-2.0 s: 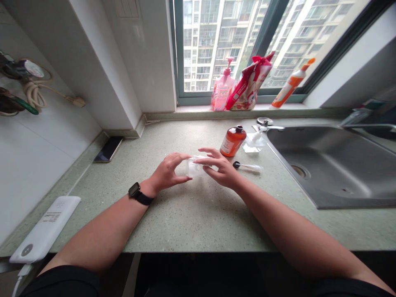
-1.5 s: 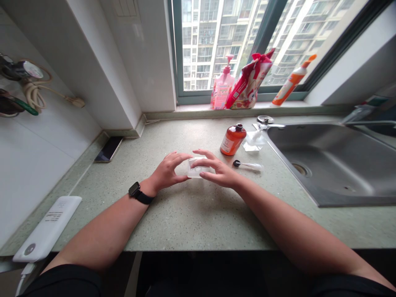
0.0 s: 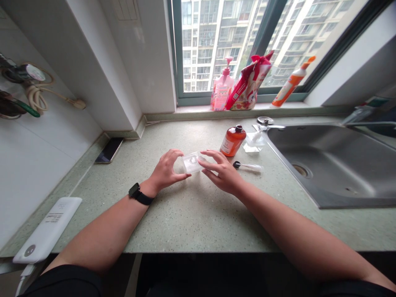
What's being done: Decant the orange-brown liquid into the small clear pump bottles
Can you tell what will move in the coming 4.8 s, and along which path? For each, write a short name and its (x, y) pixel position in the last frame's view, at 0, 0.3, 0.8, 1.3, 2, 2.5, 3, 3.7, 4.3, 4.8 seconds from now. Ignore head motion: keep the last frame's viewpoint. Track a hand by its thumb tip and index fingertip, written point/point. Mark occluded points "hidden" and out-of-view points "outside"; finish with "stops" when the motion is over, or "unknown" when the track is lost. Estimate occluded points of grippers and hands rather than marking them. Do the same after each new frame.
white pump head with tube: (251, 168) (251, 168) (251, 168) (251, 168) (255, 167) (238, 148) (194, 130) (195, 144) (190, 150) (189, 150)
folded white tissue: hidden (201, 163) (205, 172) (204, 183) stops
right hand: (203, 170)/(195, 164) (201, 173)/(192, 168) (206, 169)/(202, 167) (216, 167)/(213, 166) (257, 175)/(255, 169) (243, 157)/(242, 151) (203, 137)/(207, 134) (198, 152)/(193, 147) (194, 160)/(185, 152) (194, 158)/(184, 151)

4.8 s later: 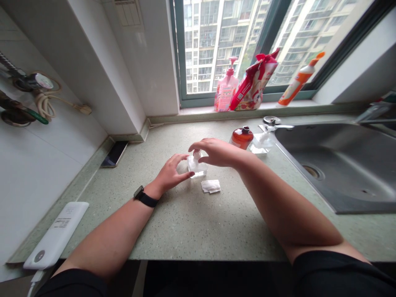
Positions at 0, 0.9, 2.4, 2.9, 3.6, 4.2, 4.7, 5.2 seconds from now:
right hand: (199, 162)/(189, 154) (200, 160)/(189, 155) (202, 159)/(185, 147) (198, 164)/(183, 145) (198, 162)/(184, 149) (196, 164)/(188, 149) (197, 161)/(188, 154) (200, 161)/(186, 152)

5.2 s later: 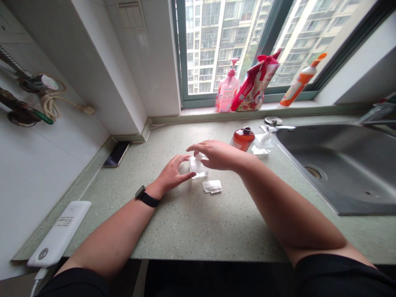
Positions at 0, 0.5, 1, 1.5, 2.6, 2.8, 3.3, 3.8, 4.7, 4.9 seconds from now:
small clear square bottle: (199, 168) (199, 168) (199, 169) (198, 168) (198, 167) (197, 166) (203, 161) (278, 149) (276, 161) (275, 162)
white pump head with tube: (199, 157) (199, 157) (199, 157) (198, 157) (196, 158) (197, 157) (206, 149) (284, 135) (285, 151) (285, 152)
left hand: (197, 174)/(192, 159) (197, 174)/(192, 158) (197, 175)/(193, 158) (197, 175)/(192, 159) (196, 173)/(189, 159) (196, 173)/(189, 159) (184, 161)/(184, 151) (184, 160)/(186, 155) (184, 159)/(187, 158) (184, 158)/(187, 158)
right hand: (201, 161)/(187, 153) (199, 163)/(187, 151) (199, 162)/(192, 156) (198, 162)/(191, 156) (199, 161)/(190, 160) (199, 162)/(190, 160) (207, 154)/(200, 152) (282, 141)/(271, 136) (281, 154)/(274, 145) (291, 157)/(283, 139)

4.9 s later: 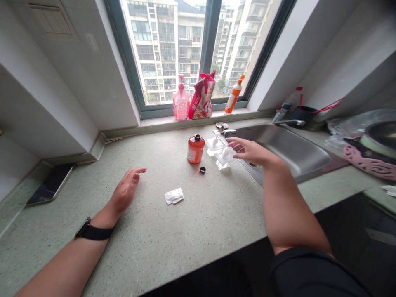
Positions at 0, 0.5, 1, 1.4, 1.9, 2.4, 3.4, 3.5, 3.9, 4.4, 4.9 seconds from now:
orange-brown labelled bottle: (196, 150) (196, 150) (173, 163) (157, 179) (150, 171) (151, 171) (157, 176) (156, 176) (156, 176) (158, 179) (154, 174)
small black screw cap: (202, 170) (202, 170) (202, 170) (202, 170) (199, 169) (195, 169) (172, 164) (173, 164) (173, 164) (177, 172) (171, 167)
left hand: (139, 174)/(146, 172) (145, 177)/(148, 173) (154, 187)/(151, 170) (159, 194)/(154, 174) (154, 185)/(145, 170) (154, 185)/(146, 170) (154, 189)/(150, 171) (154, 189)/(150, 171) (154, 189)/(151, 172) (154, 190)/(152, 172) (151, 186)/(148, 168)
right hand: (233, 155)/(226, 141) (192, 151)/(202, 125) (173, 169)/(179, 143) (161, 192)/(162, 156) (199, 169)/(197, 167) (194, 171)/(191, 169) (174, 166)/(179, 163) (174, 167)/(177, 163) (175, 167)/(172, 162) (175, 165)/(184, 177) (175, 172)/(172, 162)

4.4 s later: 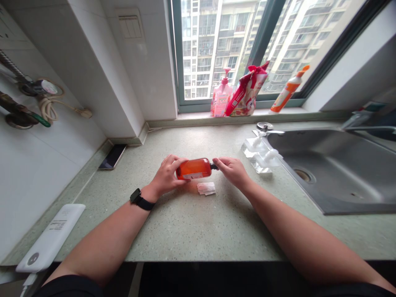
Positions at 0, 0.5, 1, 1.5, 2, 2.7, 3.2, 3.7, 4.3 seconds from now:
orange-brown labelled bottle: (194, 169) (191, 164) (191, 164) (192, 165) (193, 166) (193, 166) (227, 147) (242, 149) (246, 149)
small black screw cap: (215, 166) (210, 160) (210, 163) (211, 164) (211, 165) (212, 161) (245, 140) (253, 140) (251, 138)
left hand: (189, 179)/(189, 162) (187, 174)/(185, 157) (185, 174)/(185, 157) (186, 175)/(186, 158) (187, 176)/(187, 159) (189, 176)/(187, 159) (188, 171)/(185, 155) (187, 170)/(185, 158) (181, 163)/(184, 162)
right hand: (213, 158)/(219, 172) (212, 166)/(210, 156) (213, 163)/(210, 159) (212, 164)/(211, 162) (211, 166)/(210, 166) (210, 164)/(209, 163) (244, 144)/(242, 140) (251, 138)/(251, 137) (228, 154)/(225, 147)

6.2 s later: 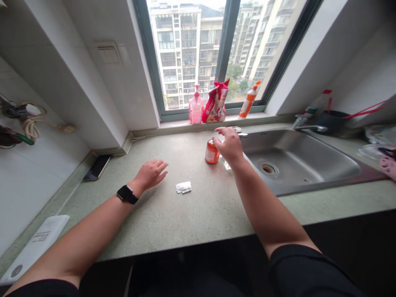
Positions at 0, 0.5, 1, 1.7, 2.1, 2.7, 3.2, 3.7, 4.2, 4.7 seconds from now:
orange-brown labelled bottle: (212, 152) (192, 153) (172, 162) (170, 160) (168, 158) (169, 157) (170, 158) (160, 165) (146, 165) (143, 164)
small black screw cap: (206, 141) (197, 141) (175, 151) (174, 153) (174, 151) (173, 150) (176, 150) (171, 155) (180, 149) (194, 154)
left hand: (167, 173)/(168, 170) (176, 171)/(175, 154) (182, 167)/(173, 151) (177, 166)/(171, 153) (172, 163)/(168, 150) (173, 162)/(168, 149) (174, 164)/(170, 151) (166, 167)/(171, 154) (148, 167)/(148, 156) (144, 166)/(140, 152)
right hand: (213, 138)/(213, 134) (191, 144)/(194, 143) (171, 155)/(175, 153) (173, 155)/(174, 154) (172, 154)/(173, 151) (171, 157)/(171, 147) (172, 151)/(177, 152) (171, 156)/(166, 158) (182, 153)/(175, 150) (197, 159)/(191, 156)

